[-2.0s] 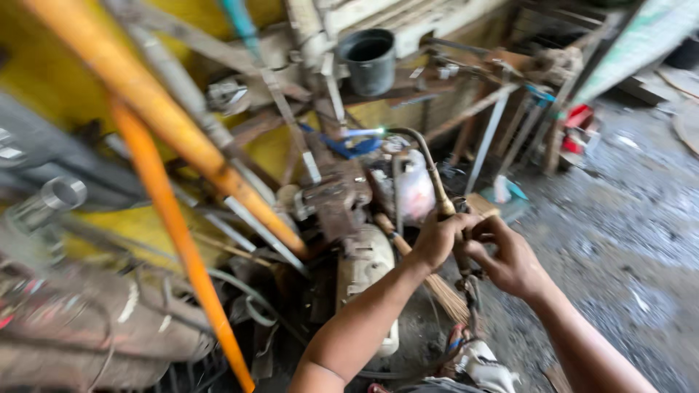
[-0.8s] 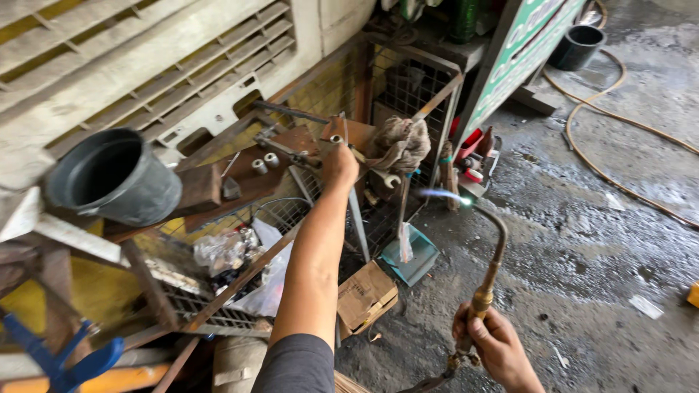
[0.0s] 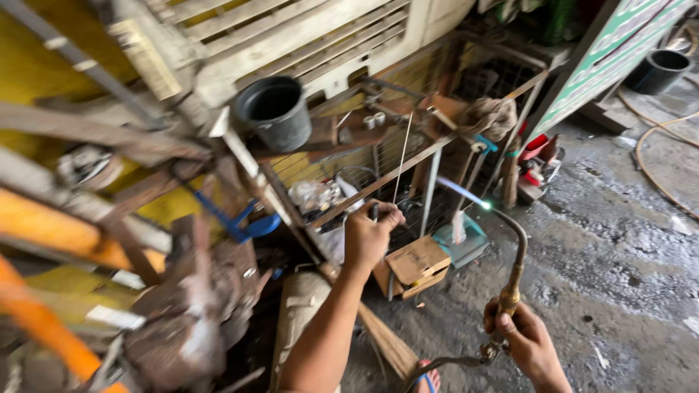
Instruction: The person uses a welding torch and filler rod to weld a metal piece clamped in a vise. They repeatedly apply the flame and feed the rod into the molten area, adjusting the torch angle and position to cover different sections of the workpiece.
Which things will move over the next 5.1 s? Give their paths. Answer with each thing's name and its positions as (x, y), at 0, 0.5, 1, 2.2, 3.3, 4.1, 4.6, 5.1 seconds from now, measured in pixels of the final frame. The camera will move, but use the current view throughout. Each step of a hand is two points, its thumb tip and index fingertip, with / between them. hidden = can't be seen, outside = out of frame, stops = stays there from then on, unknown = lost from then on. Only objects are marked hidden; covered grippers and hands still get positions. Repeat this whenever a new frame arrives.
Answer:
brass gas welding torch: (509, 297) outside outside (247, 389) outside (313, 336) (298, 364) (312, 342)
thin filler rod: (396, 194) outside outside outside outside outside (14, 391) (30, 392)
small black lighter: (374, 212) outside outside outside outside outside outside outside
left hand: (399, 210)/(398, 214) outside outside outside outside outside outside/(19, 389) (29, 392)/(41, 384)
right hand: (501, 316)/(491, 309) outside outside outside outside (311, 347)/(314, 352) (290, 375)/(296, 372) (305, 354)/(310, 355)

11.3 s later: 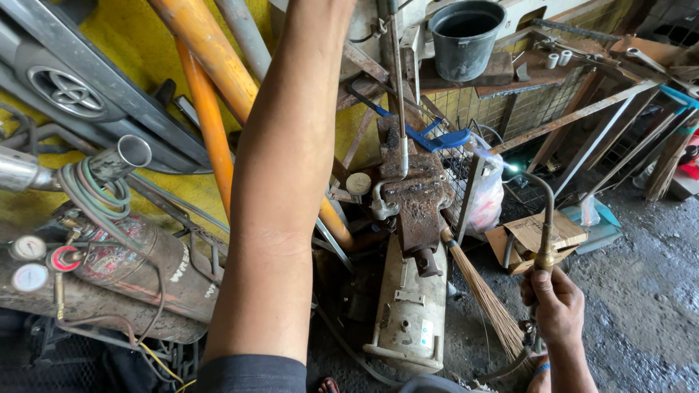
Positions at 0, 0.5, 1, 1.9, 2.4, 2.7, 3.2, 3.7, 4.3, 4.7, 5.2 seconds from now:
brass gas welding torch: (544, 262) (554, 271) (521, 266) (476, 248) (474, 250) (475, 256) (484, 260) (495, 261) (504, 263) (497, 263) (491, 262)
thin filler rod: hidden hidden (188, 34) (296, 234) (307, 233) (316, 228) (307, 223) (292, 220) (290, 216) (293, 222) (305, 230)
small black lighter: hidden hidden (252, 33) (273, 266) (287, 261) (295, 252) (286, 252) (289, 228) (286, 223) (272, 242) (283, 248)
right hand: (540, 269)/(527, 273) (551, 280)/(538, 281) (522, 275)/(507, 285) (479, 255)/(467, 270) (477, 259)/(465, 271) (477, 265)/(466, 274) (483, 267)/(473, 274) (498, 268)/(484, 274) (504, 271)/(491, 274) (496, 270)/(486, 276) (490, 269)/(481, 273)

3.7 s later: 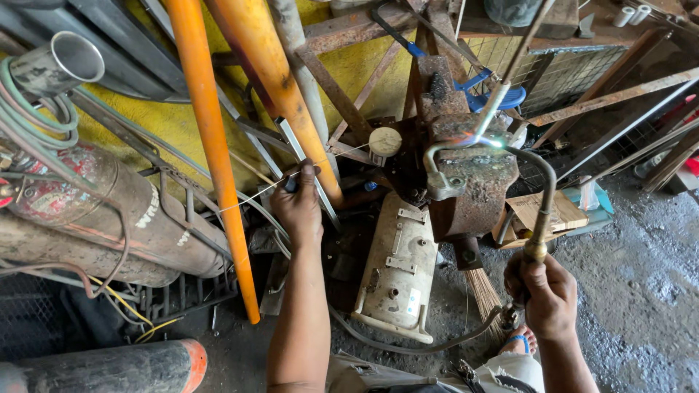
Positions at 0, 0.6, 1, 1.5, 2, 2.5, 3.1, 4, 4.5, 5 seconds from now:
brass gas welding torch: (534, 251) (545, 255) (537, 254) (531, 252) (526, 249) (521, 247) (525, 252) (525, 244) stops
thin filler rod: (295, 174) (292, 169) (307, 181) (327, 197) (330, 192) (333, 177) (338, 172) (335, 160) (342, 154) (324, 164)
small black lighter: (291, 183) (287, 177) (277, 205) (296, 218) (302, 209) (307, 194) (311, 187) (313, 174) (327, 166) (292, 177)
left hand: (308, 166)/(310, 164) (303, 161)/(306, 163) (303, 186)/(303, 177) (335, 196)/(330, 189) (340, 190)/(337, 184) (346, 175)/(343, 169) (351, 168)/(348, 164) (351, 158)/(347, 151) (364, 151)/(360, 145) (321, 164)/(321, 157)
right hand: (539, 260)/(515, 262) (547, 265)/(524, 264) (537, 262)/(518, 265) (531, 261)/(513, 261) (524, 258)/(506, 258) (519, 257)/(504, 255) (522, 261)/(509, 258) (517, 261)/(508, 257) stops

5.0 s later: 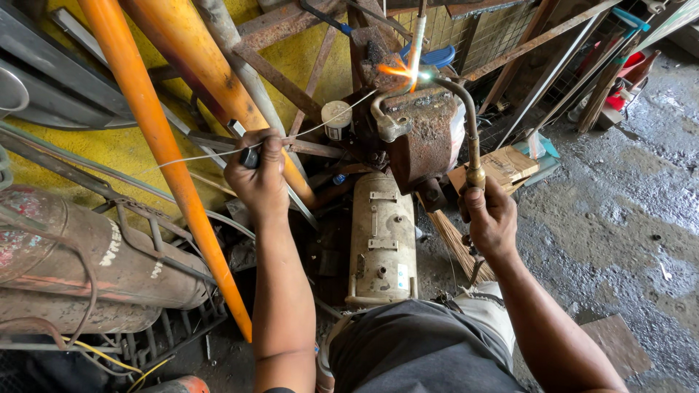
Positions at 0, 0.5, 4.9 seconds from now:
thin filler rod: (278, 140) (262, 153) hidden

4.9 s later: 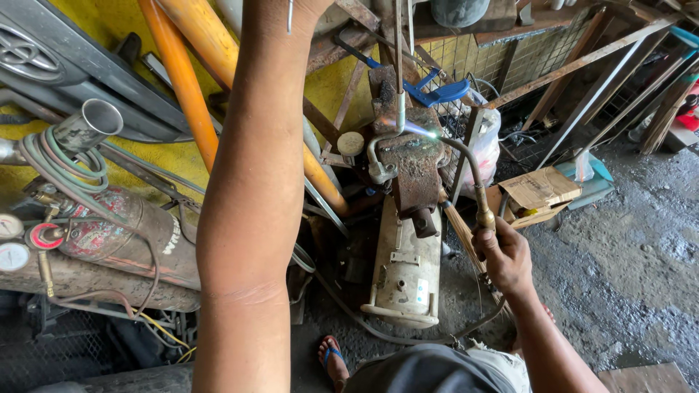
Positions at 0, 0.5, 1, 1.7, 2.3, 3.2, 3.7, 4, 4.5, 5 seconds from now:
brass gas welding torch: (485, 219) (482, 217) (481, 215) (493, 203) (489, 195) stops
thin filler rod: hidden hidden (206, 46) (288, 196) (308, 189) (312, 175) (309, 171) (313, 175) stops
small black lighter: hidden hidden hidden (269, 228) (287, 213) (298, 191) (284, 194) (287, 199) (290, 201) (296, 194)
right hand: (482, 227)/(474, 228) (480, 227)/(474, 234) (478, 224)/(470, 231) (488, 211)/(483, 207) (479, 205)/(478, 199) (480, 200)/(478, 195) (481, 202)/(478, 194) (479, 203)/(477, 196) stops

